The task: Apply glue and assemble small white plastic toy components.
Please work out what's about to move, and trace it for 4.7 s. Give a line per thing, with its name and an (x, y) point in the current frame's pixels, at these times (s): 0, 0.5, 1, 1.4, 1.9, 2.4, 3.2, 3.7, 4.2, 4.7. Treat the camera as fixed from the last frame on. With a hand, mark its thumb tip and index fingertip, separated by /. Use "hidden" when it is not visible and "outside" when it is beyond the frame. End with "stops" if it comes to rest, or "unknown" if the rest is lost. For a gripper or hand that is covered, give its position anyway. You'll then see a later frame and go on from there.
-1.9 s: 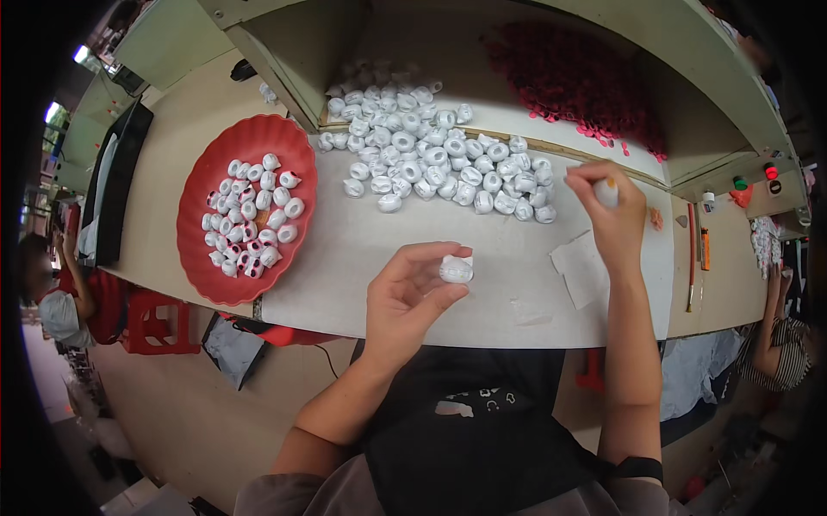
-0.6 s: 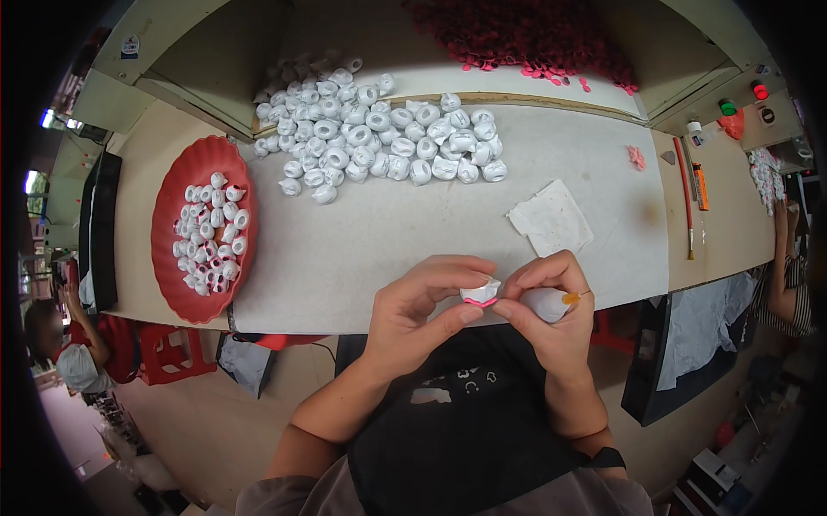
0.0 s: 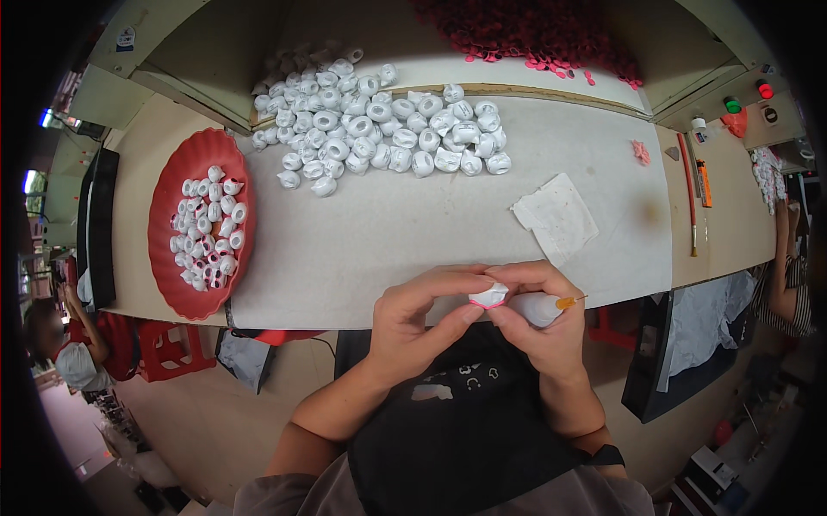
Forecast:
translucent glue bottle with orange nozzle: (538, 308) (542, 294) (522, 294) (539, 306) (536, 289) (563, 293) (611, 351) (580, 370) (575, 372) (563, 373)
white plastic toy head: (488, 295) (483, 295) (475, 287) (462, 325) (211, 162) stops
tiny pink toy sunglasses: (485, 306) (481, 307) (471, 298) (488, 325) hidden hidden hidden hidden hidden hidden
left hand: (475, 313)/(485, 285) (463, 310)/(475, 282) (466, 307)/(467, 271) (476, 342)/(483, 313) (227, 184)/(198, 160) (437, 136)/(460, 110) (477, 305)/(472, 246) (478, 314)/(463, 256) (479, 308)/(467, 257) (469, 303)/(472, 263)
right hand: (490, 311)/(493, 273) (491, 307)/(487, 275) (478, 302)/(477, 270) (495, 326)/(512, 287) (492, 298)/(509, 230) (558, 312)/(564, 265) (576, 385)/(637, 337) (529, 394)/(608, 367) (520, 398)/(597, 373) (518, 408)/(590, 371)

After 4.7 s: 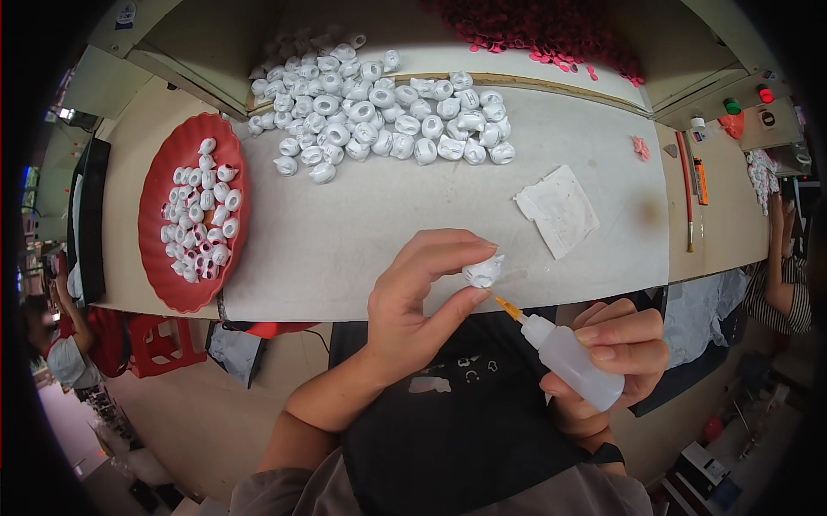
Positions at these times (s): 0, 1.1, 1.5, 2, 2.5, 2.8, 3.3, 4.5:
translucent glue bottle with orange nozzle: (574, 362) (535, 47) (596, 153) (550, 265) (542, 266) (534, 284) (549, 286) (573, 283)
white plastic toy head: (483, 271) (378, 232) (437, 239) (467, 253) (468, 259) (481, 278) (496, 282) (205, 147)
tiny pink toy sunglasses: hidden hidden (536, 142) (480, 266) (469, 271) (482, 293) (495, 296) hidden
left hand: (474, 292)/(479, 251) (374, 247)/(353, 200) (431, 262)/(418, 215) (468, 270)/(472, 237) (468, 282)/(469, 246) (469, 297)/(477, 265) (482, 299)/(492, 272) (454, 89)/(463, 70)
right hand: (529, 399)/(600, 360) (526, 55)/(535, 43) (549, 151)/(554, 146) (502, 272)/(502, 264) (494, 275)/(512, 260) (481, 295)/(487, 252) (498, 301)/(497, 262) (573, 299)/(577, 255)

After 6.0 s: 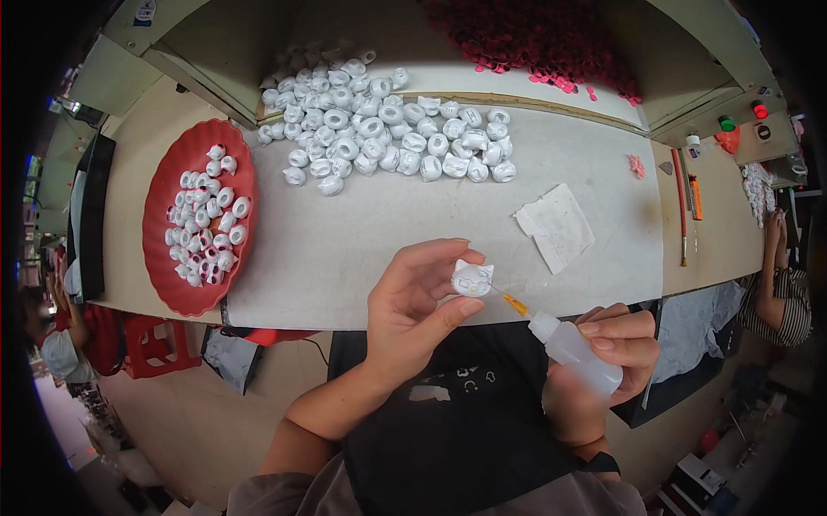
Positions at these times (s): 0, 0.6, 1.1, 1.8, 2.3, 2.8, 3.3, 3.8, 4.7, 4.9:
translucent glue bottle with orange nozzle: (576, 355) (567, 359) (568, 352) (577, 216) (528, 58) (576, 227) (546, 278) (525, 289) (538, 298) (528, 301)
white plastic toy head: (472, 277) (481, 285) (475, 280) (434, 249) (400, 238) (436, 250) (479, 273) (465, 291) (488, 306) (476, 312)
tiny pink toy sunglasses: hidden hidden hidden hidden hidden (506, 233) (479, 286) (465, 304) (486, 317) (476, 323)
left hand: (475, 304)/(461, 244) (479, 305)/(479, 268) (475, 301)/(478, 264) (440, 277)/(430, 230) (410, 264)/(397, 221) (444, 273)/(435, 232) (472, 294)/(473, 261) (459, 313)/(459, 281) (479, 322)/(488, 296) (469, 327)/(475, 302)
right hand: (533, 373)/(597, 349) (524, 375)/(588, 349) (522, 370)/(588, 340) (553, 223)/(579, 193) (507, 65)/(531, 72) (518, 227)/(531, 226) (497, 287)/(510, 284) (480, 305)/(505, 279) (489, 323)/(492, 289) (483, 328)/(483, 293)

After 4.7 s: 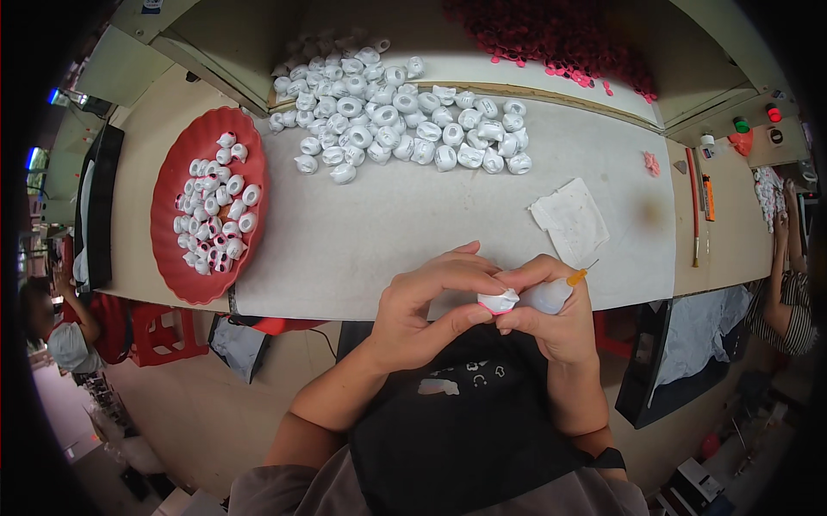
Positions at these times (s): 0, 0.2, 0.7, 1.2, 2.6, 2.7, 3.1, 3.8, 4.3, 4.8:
translucent glue bottle with orange nozzle: (548, 294) (538, 297) (517, 301) (499, 296) (638, 315) (636, 326) (609, 355) (594, 357) (587, 356) (587, 346)
white plastic toy head: (498, 301) (488, 306) (465, 300) (441, 292) hidden hidden hidden hidden hidden hidden
tiny pink toy sunglasses: (495, 312) (485, 318) (467, 311) (439, 302) hidden hidden hidden hidden hidden hidden
left hand: (487, 317)/(497, 290) (477, 322)/(484, 297) (461, 319)/(456, 295) (443, 309)/(434, 281) (498, 284)/(508, 241) (496, 289)/(506, 245) (497, 296)/(493, 249) (493, 299)/(484, 245) (496, 294)/(501, 249) (475, 277)/(485, 236)
right hand: (498, 319)/(502, 283) (491, 323)/(492, 287) (469, 318)/(470, 281) (458, 302)/(445, 274) (626, 336)/(650, 294) (631, 354)/(656, 306) (570, 382)/(637, 344) (542, 377)/(616, 355) (536, 377)/(609, 351) (544, 361)/(609, 330)

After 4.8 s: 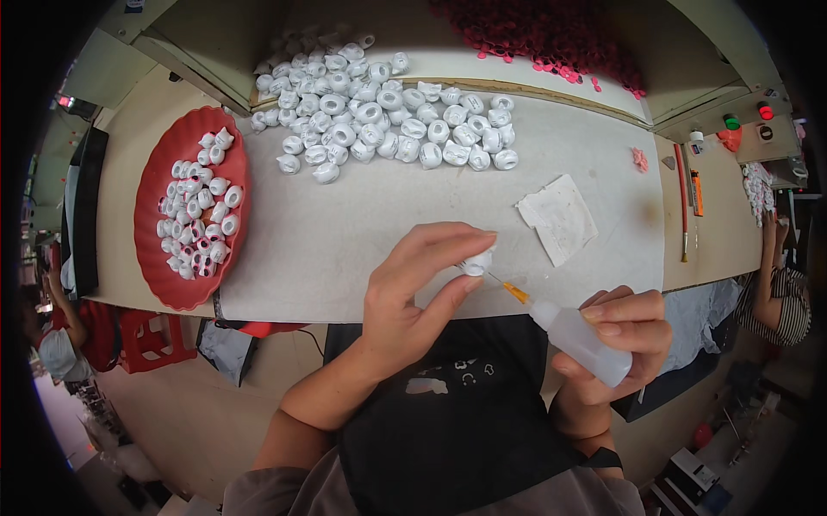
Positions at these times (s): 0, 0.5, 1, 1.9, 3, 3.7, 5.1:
translucent glue bottle with orange nozzle: (583, 343) (544, 55) (535, 50) (544, 261) (533, 291) (529, 313) (579, 284)
white plastic toy head: (477, 261) (346, 218) (401, 215) (477, 254) (487, 282) (477, 319) hidden
tiny pink toy sunglasses: hidden hidden hidden (481, 265) (484, 294) hidden hidden
left hand: (467, 276)/(477, 233) (356, 240)/(328, 186) (408, 240)/(389, 184) (470, 274)/(480, 238) (467, 298)/(481, 269) (462, 350)/(472, 314) (477, 257)/(483, 205)
right hand: (539, 359)/(604, 328) (527, 66)/(539, 55) (523, 57)/(529, 43) (501, 272)/(503, 267) (489, 297)/(484, 259) (477, 334)/(481, 299) (575, 303)/(583, 255)

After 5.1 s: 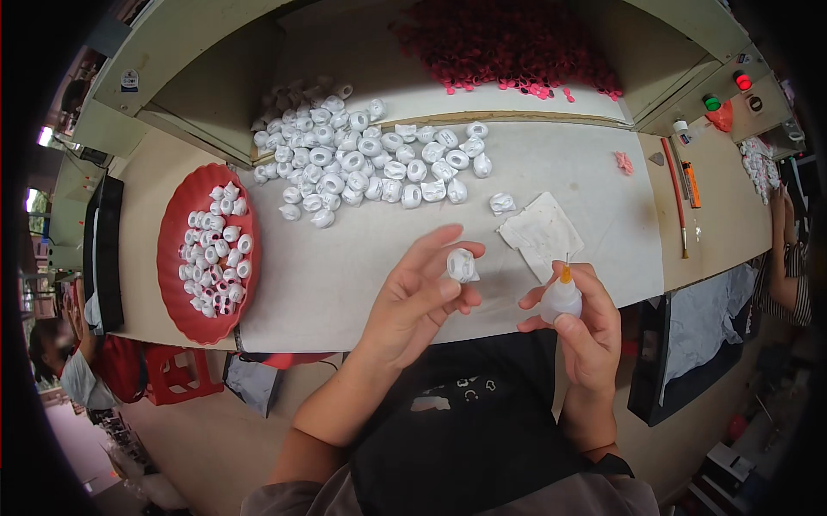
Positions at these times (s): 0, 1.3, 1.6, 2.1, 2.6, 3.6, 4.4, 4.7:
translucent glue bottle with orange nozzle: (561, 299) (557, 379) (554, 383) (548, 380) (598, 283) (561, 255) (550, 318) (539, 328)
white plastic toy head: (461, 266) (456, 309) (457, 308) (467, 314) (417, 285) (429, 273) (488, 308) (477, 316)
tiny pink toy sunglasses: hidden hidden hidden hidden hidden (509, 260) (492, 319) (479, 328)
left hand: (455, 285)/(460, 235) (461, 334)/(450, 289) (463, 332)/(450, 291) (473, 333)/(467, 293) (422, 307)/(410, 269) (435, 293)/(420, 251) (482, 325)/(488, 297) (469, 336)/(473, 304)
right hand: (559, 318)/(562, 271) (512, 402)/(576, 374) (510, 402)/(572, 375) (506, 401)/(565, 373) (563, 290)/(603, 262) (511, 261)/(513, 243) (506, 319)/(513, 316) (496, 330)/(516, 308)

